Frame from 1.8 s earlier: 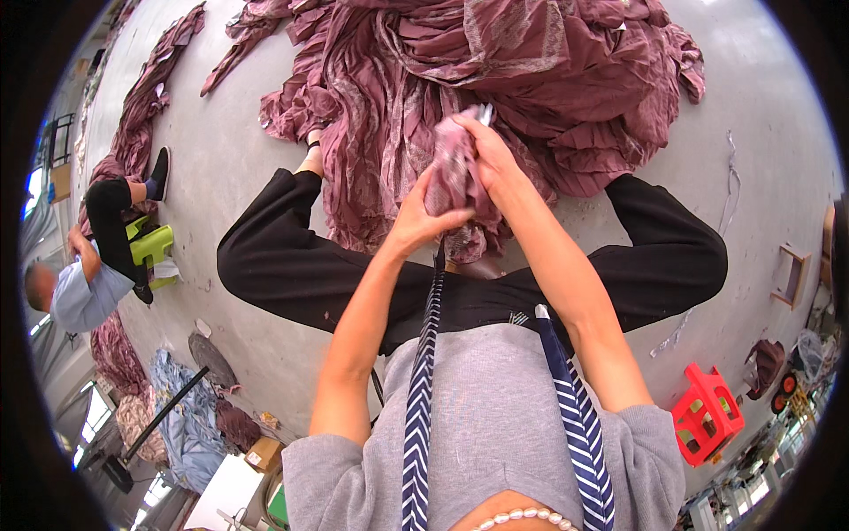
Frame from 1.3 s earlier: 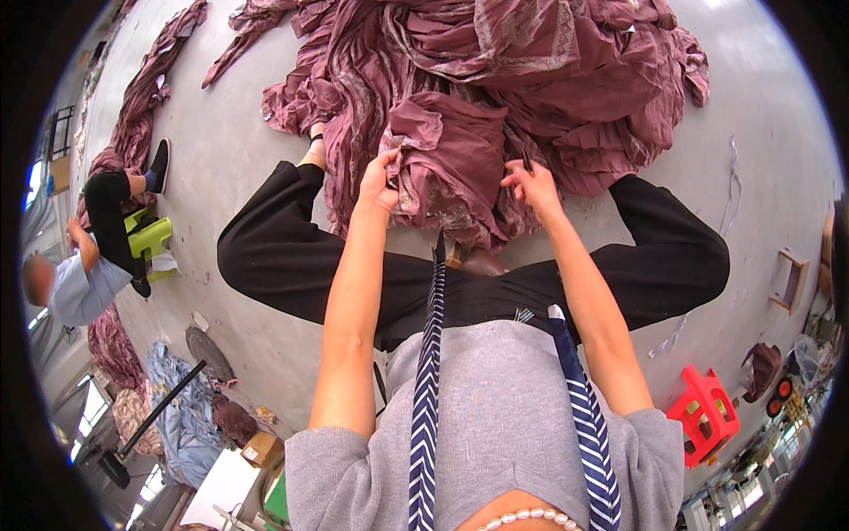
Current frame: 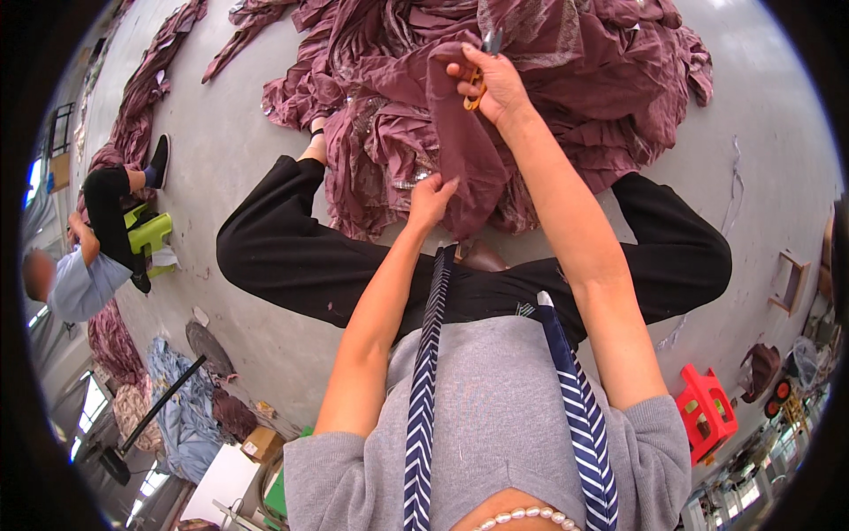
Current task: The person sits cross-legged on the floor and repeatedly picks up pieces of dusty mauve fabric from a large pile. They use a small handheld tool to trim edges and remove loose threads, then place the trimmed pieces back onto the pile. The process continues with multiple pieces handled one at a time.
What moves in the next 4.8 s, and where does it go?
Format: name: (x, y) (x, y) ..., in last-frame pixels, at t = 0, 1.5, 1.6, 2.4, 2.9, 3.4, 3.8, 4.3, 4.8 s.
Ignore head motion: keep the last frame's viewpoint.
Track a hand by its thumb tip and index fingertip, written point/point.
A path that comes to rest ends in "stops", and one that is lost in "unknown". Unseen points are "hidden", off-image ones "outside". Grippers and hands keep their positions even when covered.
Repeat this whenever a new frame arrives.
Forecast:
small thread snips with yellow handle: (483, 69) (574, 103) (573, 102) (533, 159) (544, 147) (527, 160) (521, 171) (513, 184) (516, 186)
mauve fabric piece with embroidered trim: (444, 146) (481, 154) (482, 153) (473, 143) (472, 142) (475, 145) stops
left hand: (455, 176)/(454, 174) (470, 200)/(474, 186) (471, 197)/(474, 184) (483, 198)/(490, 167) (478, 208)/(492, 182) (482, 172)/(487, 179) (468, 165)/(478, 167) (479, 169)/(487, 177) (480, 174)/(487, 180)
right hand: (466, 47)/(459, 45) (556, 88)/(560, 93) (554, 91)/(557, 94) (506, 164)/(507, 148) (518, 144)/(515, 152) (509, 157)/(504, 166) (521, 181)/(525, 177) (504, 183)/(511, 175) (505, 185)/(515, 177)

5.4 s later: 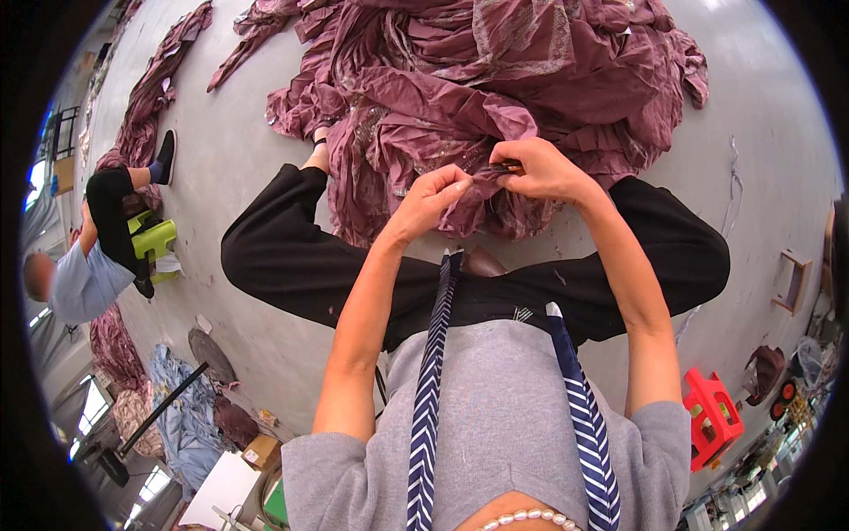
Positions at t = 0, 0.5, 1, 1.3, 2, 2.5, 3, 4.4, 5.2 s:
small thread snips with yellow handle: (507, 166) (507, 205) (499, 224) (488, 185) (537, 211) (621, 111) (607, 103) hidden (492, 195)
mauve fabric piece with embroidered trim: (470, 154) (475, 154) (481, 153) (458, 146) (459, 151) (569, 130) (581, 138) stops
mauve fabric piece with embroidered trim: hidden hidden hidden hidden hidden (515, 178) (515, 178) (459, 192) (452, 171)
left hand: (473, 188)/(474, 191) (462, 178)/(450, 176) (469, 175)/(455, 173) (463, 179)/(452, 171) (478, 170)/(473, 160) (516, 237)/(519, 222) (497, 211)/(507, 199) (443, 217)/(447, 212) (438, 139)/(443, 134)
right hand: (503, 183)/(495, 165) (520, 200)/(513, 187) (510, 212)/(504, 201) (497, 177)/(488, 162) (531, 170)/(523, 176) (610, 116)/(611, 102) (609, 109)/(614, 95) (543, 178)/(541, 179) (477, 170)/(479, 170)

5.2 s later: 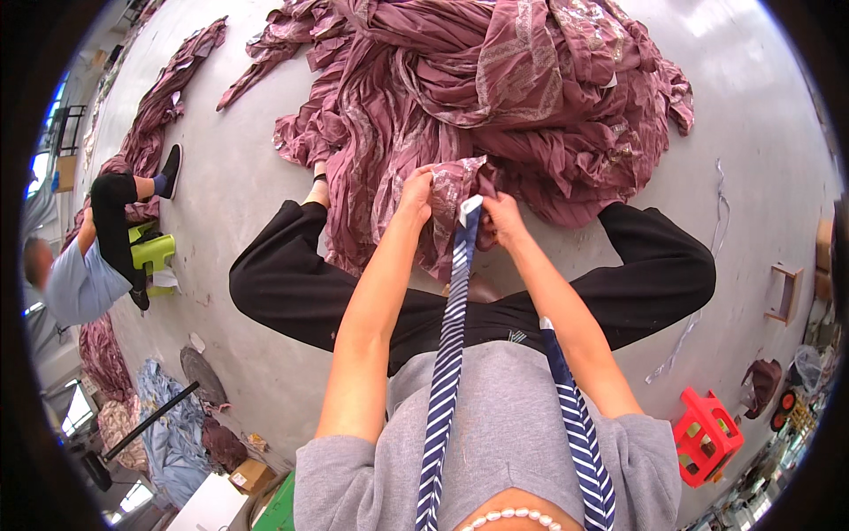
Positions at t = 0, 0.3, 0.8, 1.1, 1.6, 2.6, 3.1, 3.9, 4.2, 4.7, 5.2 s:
small thread snips with yellow handle: (488, 223) (504, 183) (457, 120) (522, 161) (499, 168) (507, 178) (501, 169) hidden hidden (490, 162) (495, 151)
mauve fabric piece with embroidered trim: (451, 199) (468, 178) (437, 182) (440, 187) (441, 185) stops
left hand: (439, 169)/(443, 165) (461, 179)/(437, 156) (437, 186)/(445, 181) (425, 193)/(432, 188) (425, 181)/(402, 157) (458, 164)/(467, 156) (462, 166)/(472, 160) (457, 166)/(468, 163) (451, 163)/(460, 158) (456, 162)/(466, 160) (456, 166)/(466, 163)
right hand: (475, 200)/(476, 200) (492, 146)/(495, 151) (438, 134)/(443, 123) (504, 153)/(500, 164) (474, 169)/(477, 173) (497, 175)/(510, 166) (490, 171)/(506, 163) (523, 133)/(524, 134) (506, 160)/(514, 159) (486, 165)/(497, 163) (481, 157)/(491, 150)

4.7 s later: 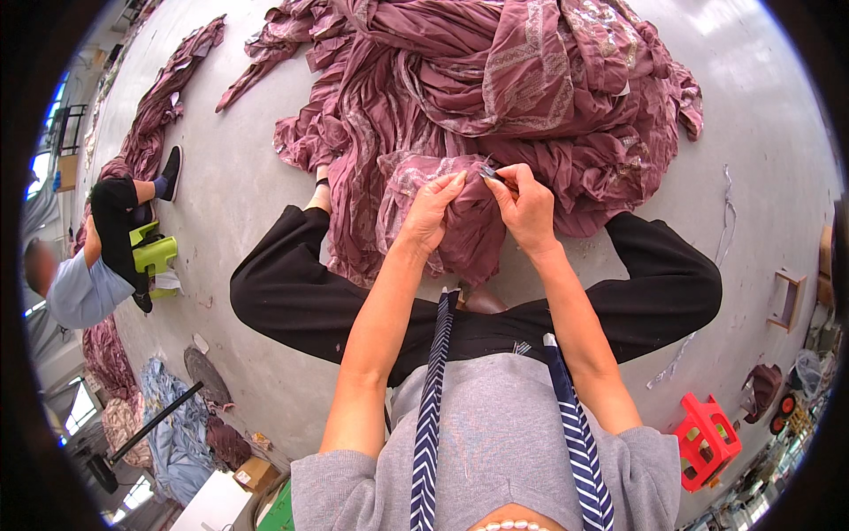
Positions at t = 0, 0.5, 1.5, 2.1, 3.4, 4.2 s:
small thread snips with yellow handle: (496, 177) (501, 165) (521, 193) (525, 198) (629, 200) (569, 139)
mauve fabric piece with embroidered trim: (448, 206) (451, 206) (452, 209) (458, 210) (502, 172) (519, 150)
left hand: (461, 177)/(471, 174) (461, 180)/(471, 177) (474, 194)/(474, 184) (457, 173)/(465, 168) (431, 142)/(439, 131) (501, 239)/(494, 227)
right hand: (491, 180)/(503, 177) (487, 172)/(497, 164) (507, 186)/(501, 189) (513, 185)/(515, 197) (631, 169)/(626, 169) (549, 120)/(556, 116)

